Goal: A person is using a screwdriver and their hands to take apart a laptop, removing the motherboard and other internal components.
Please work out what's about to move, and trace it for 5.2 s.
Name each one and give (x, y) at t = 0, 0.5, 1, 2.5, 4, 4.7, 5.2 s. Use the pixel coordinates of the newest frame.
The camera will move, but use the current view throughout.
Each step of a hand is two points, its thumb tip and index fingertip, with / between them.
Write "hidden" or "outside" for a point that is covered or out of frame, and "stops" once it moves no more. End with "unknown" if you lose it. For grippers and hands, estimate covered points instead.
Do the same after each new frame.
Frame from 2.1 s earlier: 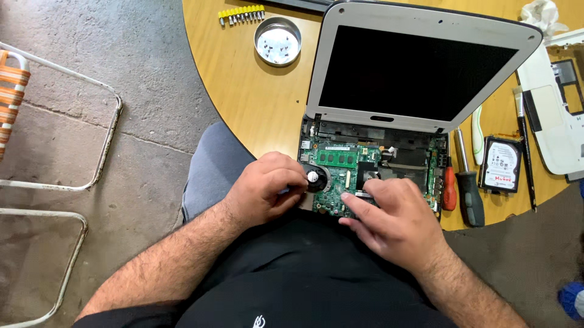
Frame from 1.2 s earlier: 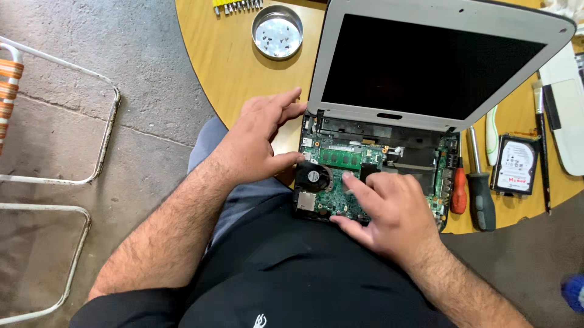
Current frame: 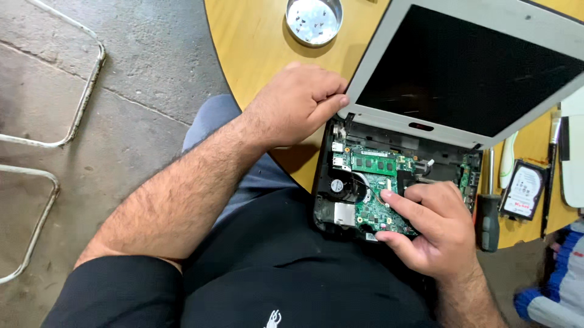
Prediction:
open white laptop: (424, 129) (419, 129) (415, 129) (422, 135) (420, 133) (420, 141) (421, 143)
green motherboard with fan: (370, 190) (375, 197) (375, 193) (379, 198) (375, 203) (369, 204) (371, 201)
left hand: (347, 98)/(327, 104) (343, 91)/(328, 97) (343, 98)/(326, 100) (340, 113)/(320, 110) (339, 120)/(326, 113) (338, 118)/(324, 116) (332, 128)/(330, 122)
right hand: (380, 236)/(385, 194) (389, 246)/(390, 202) (394, 234)/(394, 191) (403, 238)/(397, 197) (400, 251)/(397, 203) (382, 255)/(383, 208) (391, 245)/(389, 200)

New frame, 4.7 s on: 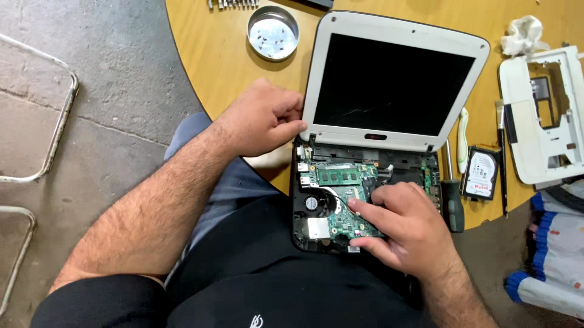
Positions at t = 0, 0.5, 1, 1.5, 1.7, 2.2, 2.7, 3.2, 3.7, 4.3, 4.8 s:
open white laptop: (379, 138) (379, 140) (378, 144) (380, 148) (379, 151) (382, 149) (391, 137) stops
green motherboard with fan: (339, 200) (341, 197) (334, 202) (329, 206) (329, 208) (332, 209) (332, 203) (332, 196) (331, 191) stops
left hand: (303, 124)/(290, 123) (299, 134)/(296, 128) (290, 153)/(310, 133) (290, 156)/(302, 133) (288, 150)/(300, 132) (295, 151)/(303, 134) (303, 138)/(299, 140) (296, 133)/(290, 136) (306, 137)/(295, 147) (304, 144)/(298, 145) (300, 137)/(299, 142)
right hand: (356, 245)/(353, 202) (363, 236)/(358, 195) (339, 246)/(340, 203) (328, 249)/(334, 209) (335, 250)/(337, 211) (334, 246)/(343, 222) (336, 240)/(341, 213) (336, 233)/(341, 207) (332, 233)/(339, 200) (333, 226)/(344, 202) (334, 226)/(344, 201)

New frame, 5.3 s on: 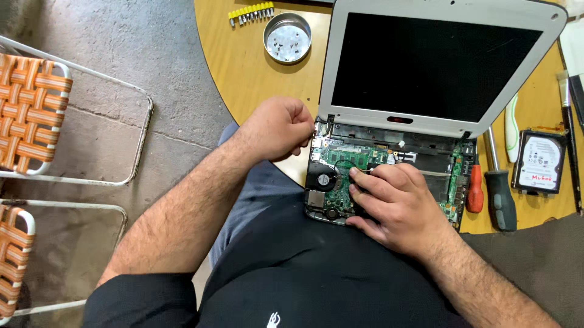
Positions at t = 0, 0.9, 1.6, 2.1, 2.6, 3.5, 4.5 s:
green motherboard with fan: (344, 182) (346, 181) (351, 181) (354, 179) (351, 179) (350, 179) (362, 180)
left hand: (305, 135)/(309, 136) (312, 139)/(309, 135) (316, 151)/(312, 129) (315, 149)/(313, 134) (319, 124)/(312, 131) (307, 144)/(311, 134) (349, 182)/(353, 164)
right hand: (343, 216)/(353, 192) (346, 217)/(351, 194) (374, 206)/(380, 200) (377, 207)/(382, 200) (374, 208)/(381, 202) (375, 204)/(381, 199) (386, 203)/(396, 185)

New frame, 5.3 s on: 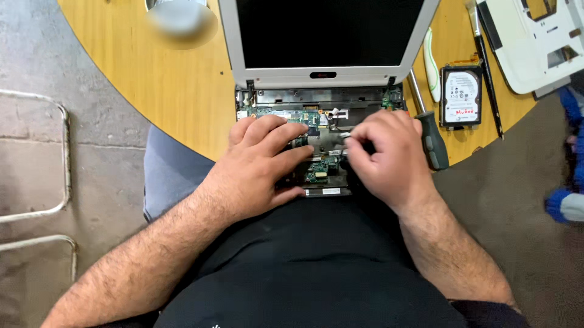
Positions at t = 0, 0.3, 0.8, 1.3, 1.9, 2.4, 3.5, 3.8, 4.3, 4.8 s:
left hand: (303, 194)/(308, 150) (305, 185)/(307, 147) (297, 184)/(295, 139) (299, 185)/(294, 139) (301, 146)/(298, 118) (308, 137)/(292, 116) (289, 167)/(289, 125) (286, 161)/(284, 130) (271, 155)/(274, 138) (274, 141)/(275, 136)
right hand: (347, 144)/(354, 145) (353, 170)/(359, 172) (326, 162)/(326, 145) (323, 140)/(327, 116) (323, 125)/(331, 120) (327, 127)/(341, 135) (340, 126)/(332, 104) (336, 126)/(329, 127) (338, 131)/(334, 118) (340, 128)/(338, 104)

